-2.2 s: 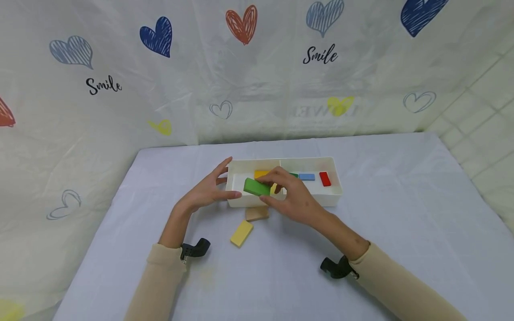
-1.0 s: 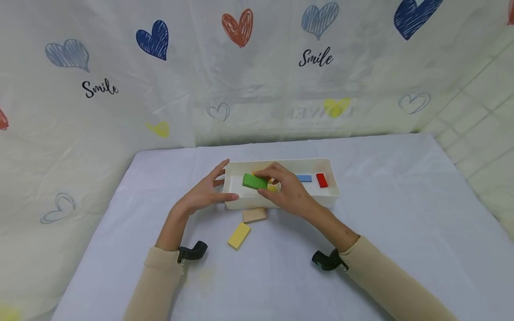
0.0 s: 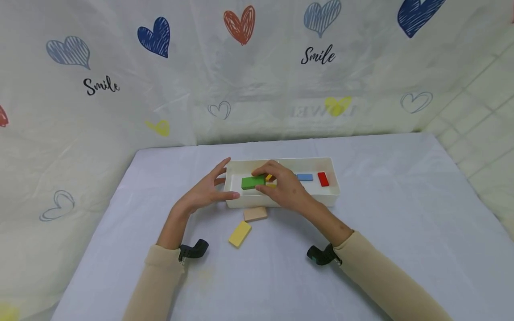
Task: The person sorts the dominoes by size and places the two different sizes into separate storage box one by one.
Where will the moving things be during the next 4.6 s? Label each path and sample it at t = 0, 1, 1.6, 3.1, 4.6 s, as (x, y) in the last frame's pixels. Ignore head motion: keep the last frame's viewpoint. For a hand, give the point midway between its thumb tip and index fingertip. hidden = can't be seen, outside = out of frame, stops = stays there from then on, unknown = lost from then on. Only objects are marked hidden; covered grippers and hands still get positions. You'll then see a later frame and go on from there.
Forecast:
large green domino: (253, 183) (253, 195) stops
right hand: (260, 183) (265, 180) (266, 186) (263, 202) (256, 225)

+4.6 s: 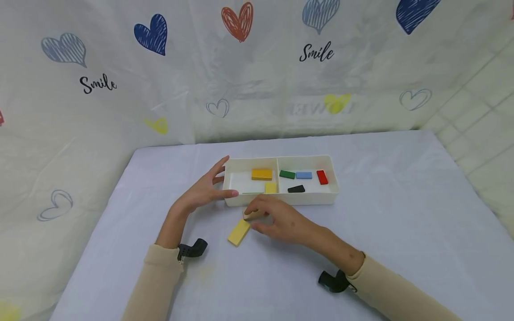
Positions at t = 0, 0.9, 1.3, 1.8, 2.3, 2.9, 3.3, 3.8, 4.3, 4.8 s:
large yellow domino: (239, 233) (239, 233) (239, 233) (240, 235) (240, 238) (241, 240) (243, 238) (243, 233) (243, 228) (242, 219)
right hand: (255, 223) (250, 234) (250, 235) (249, 238) (251, 241) (252, 243) (252, 241) (253, 236) (253, 231) (251, 223)

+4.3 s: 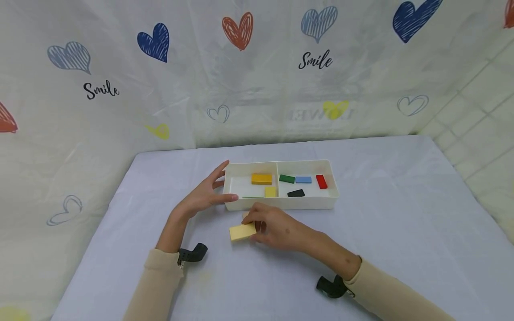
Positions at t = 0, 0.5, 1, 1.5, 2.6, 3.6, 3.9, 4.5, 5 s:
large yellow domino: (243, 232) (242, 223) (243, 216) (247, 208) (251, 190) (255, 179) stops
right hand: (252, 235) (250, 227) (252, 220) (257, 211) (261, 193) (265, 182) stops

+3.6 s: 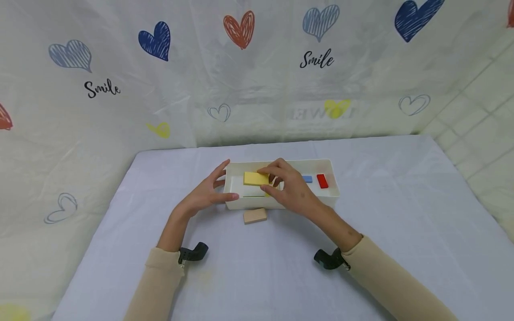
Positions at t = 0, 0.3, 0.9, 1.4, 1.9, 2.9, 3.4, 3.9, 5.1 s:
large yellow domino: (256, 178) (256, 179) (256, 178) (254, 178) (253, 177) (256, 189) stops
right hand: (266, 182) (265, 181) (264, 180) (263, 179) (262, 178) (266, 178) (265, 185) (265, 192) (264, 205)

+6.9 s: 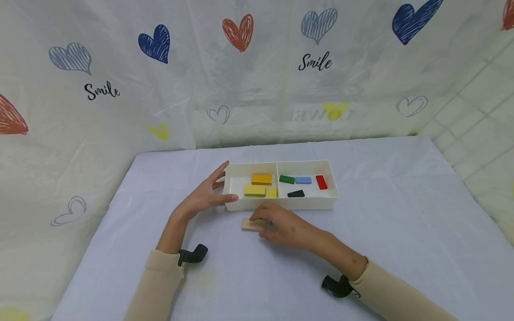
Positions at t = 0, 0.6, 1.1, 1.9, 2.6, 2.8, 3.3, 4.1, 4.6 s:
plain wooden domino: (253, 225) (253, 230) (255, 232) (254, 227) (252, 215) (253, 213) (253, 205) (254, 192) (253, 186)
right hand: (261, 230) (259, 235) (261, 236) (260, 229) (259, 221) (258, 219) (259, 211) (260, 197) (260, 192)

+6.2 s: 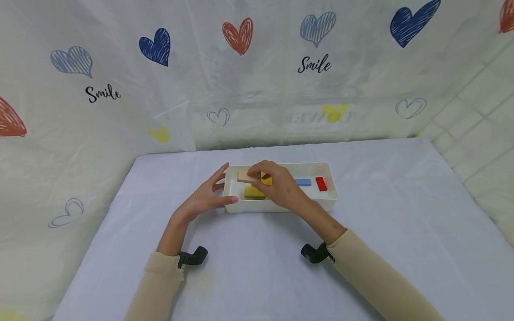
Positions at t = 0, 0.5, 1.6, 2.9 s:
plain wooden domino: (249, 177) (246, 174) (242, 172) (240, 185)
right hand: (256, 180) (253, 177) (249, 174) (263, 167)

